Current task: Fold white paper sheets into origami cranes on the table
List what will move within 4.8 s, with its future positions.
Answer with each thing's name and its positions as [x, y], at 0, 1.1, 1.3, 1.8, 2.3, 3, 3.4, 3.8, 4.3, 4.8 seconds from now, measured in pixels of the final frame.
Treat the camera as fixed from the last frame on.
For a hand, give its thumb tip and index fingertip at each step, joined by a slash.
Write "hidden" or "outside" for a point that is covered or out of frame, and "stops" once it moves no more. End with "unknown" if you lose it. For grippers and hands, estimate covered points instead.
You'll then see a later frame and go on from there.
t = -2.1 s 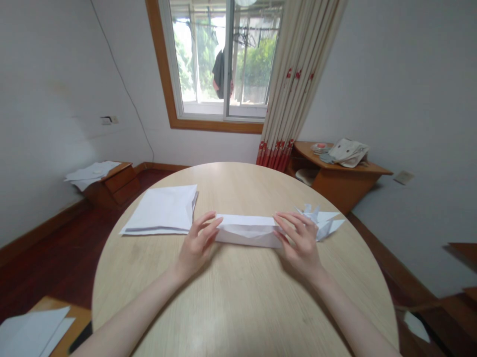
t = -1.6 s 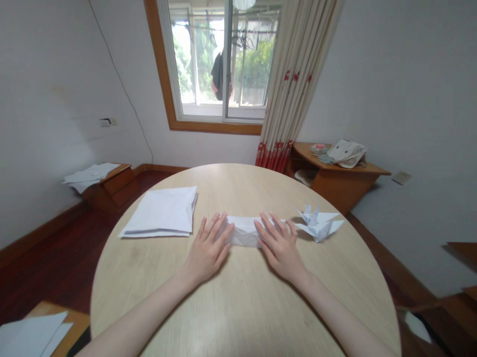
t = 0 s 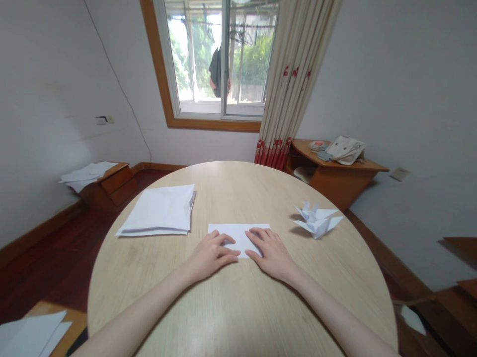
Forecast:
left hand: [237, 259]/[241, 255] [220, 262]/[224, 230] [221, 262]/[224, 227] [223, 262]/[225, 221] [223, 242]/[225, 220] [226, 248]/[230, 233] [228, 249]/[224, 233] [224, 245]/[222, 239] [229, 250]/[231, 243] [230, 248]/[234, 234]
right hand: [248, 249]/[244, 233] [261, 258]/[258, 226] [261, 257]/[258, 224] [261, 252]/[260, 217] [265, 238]/[261, 221] [262, 246]/[254, 238] [261, 245]/[258, 245] [262, 244]/[258, 249] [263, 242]/[253, 233] [261, 245]/[250, 234]

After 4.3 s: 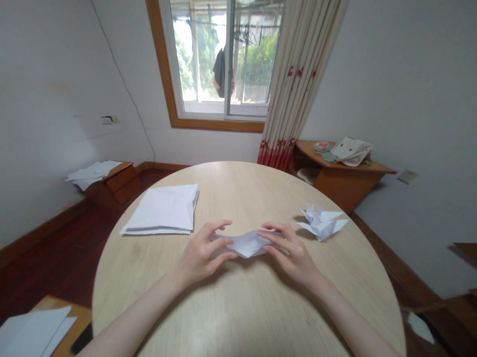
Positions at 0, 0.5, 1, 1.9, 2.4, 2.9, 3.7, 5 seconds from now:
white origami paper sheet: [246, 244] [245, 243] [245, 244] [245, 242] [245, 241] [239, 234] [247, 243] [247, 239]
left hand: [232, 251]/[234, 243] [233, 249]/[238, 235] [218, 249]/[236, 237] [223, 239]/[230, 235] [224, 238]/[234, 234] [238, 248]/[240, 224] [232, 249]/[241, 247] [235, 237]/[235, 242]
right hand: [266, 244]/[256, 234] [265, 247]/[253, 235] [276, 249]/[254, 233] [276, 244]/[261, 240] [269, 244]/[260, 242] [261, 235]/[253, 235] [265, 245]/[258, 234] [269, 238]/[268, 234]

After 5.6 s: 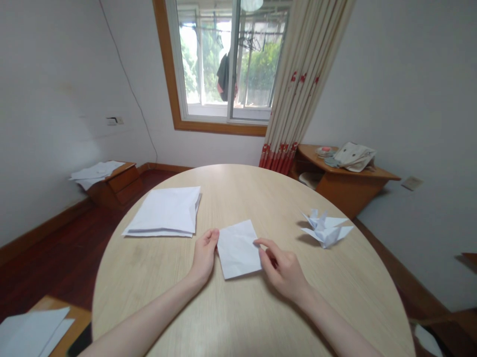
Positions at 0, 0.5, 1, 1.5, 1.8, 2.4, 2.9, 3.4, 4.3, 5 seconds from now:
white origami paper sheet: [239, 249] [243, 285] [241, 286] [245, 268] [247, 264] [246, 258] stops
left hand: [222, 229]/[222, 242] [234, 245]/[237, 255] [234, 246]/[237, 251] [232, 248]/[234, 235] [239, 258]/[247, 252] [240, 265]/[245, 249] [241, 267]/[245, 248] [243, 283]/[244, 247] [243, 273]/[240, 249] [249, 278]/[240, 234]
right hand: [262, 251]/[254, 244] [259, 247]/[254, 244] [247, 256]/[249, 267] [255, 245]/[256, 257] [258, 242]/[258, 252] [255, 248]/[249, 239] [253, 260]/[242, 244] [251, 265]/[242, 245] [251, 269]/[245, 253] [265, 256]/[259, 259]

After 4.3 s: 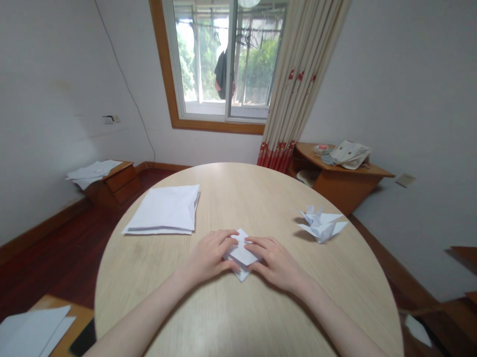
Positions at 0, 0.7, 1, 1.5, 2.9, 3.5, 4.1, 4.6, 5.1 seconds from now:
white origami paper sheet: [241, 255] [243, 254] [244, 254] [245, 251] [244, 246] stops
left hand: [242, 268]/[238, 245] [247, 272]/[238, 230] [247, 274]/[239, 228] [246, 276]/[241, 238] [237, 259]/[242, 246] [237, 258]/[237, 249] [237, 257]/[236, 249] [243, 260]/[238, 245] [236, 259]/[240, 247]
right hand: [249, 264]/[243, 249] [262, 251]/[256, 254] [266, 244]/[253, 241] [260, 241]/[249, 227] [252, 252]/[240, 245] [252, 252]/[243, 246] [254, 252]/[248, 248] [256, 248]/[245, 241] [264, 248]/[247, 240]

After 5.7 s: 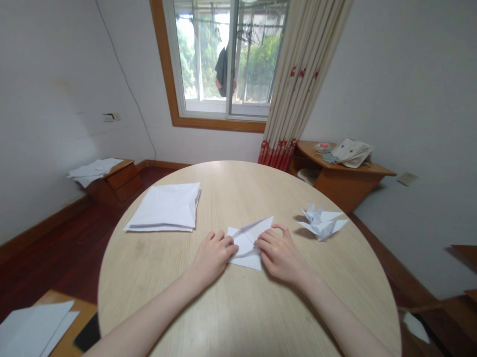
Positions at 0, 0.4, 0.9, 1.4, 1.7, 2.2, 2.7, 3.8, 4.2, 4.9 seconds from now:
left hand: [230, 249]/[236, 252] [237, 248]/[235, 251] [240, 257]/[235, 252] [240, 255]/[236, 252] [240, 255]/[236, 252] [233, 256]/[235, 250] [232, 256]/[241, 252] [236, 255]/[245, 253] [227, 248]/[241, 248] [229, 252]/[238, 253]
right hand: [263, 249]/[257, 252] [257, 251]/[254, 254] [250, 249]/[253, 255] [247, 250]/[250, 253] [246, 250]/[249, 253] [246, 249]/[249, 251] [256, 247]/[252, 246] [257, 251]/[249, 247] [257, 247]/[249, 248] [250, 255]/[239, 247]

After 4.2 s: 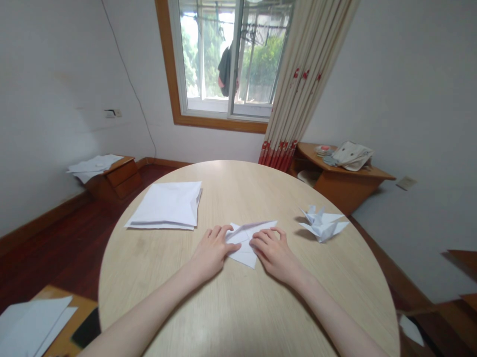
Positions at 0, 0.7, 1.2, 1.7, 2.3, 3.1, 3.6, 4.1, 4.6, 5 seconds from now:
left hand: [228, 247]/[242, 248] [230, 251]/[239, 253] [234, 256]/[243, 254] [233, 256]/[242, 255] [235, 258]/[243, 260] [233, 250]/[243, 235] [238, 254]/[244, 236] [237, 255]/[243, 240] [238, 255]/[244, 241] [241, 261]/[247, 249]
right hand: [258, 247]/[250, 248] [251, 254]/[240, 246] [250, 256]/[241, 247] [261, 252]/[252, 246] [255, 257]/[245, 258] [255, 251]/[248, 254] [251, 253]/[244, 232] [250, 254]/[241, 237] [249, 254]/[240, 240] [251, 258]/[240, 246]

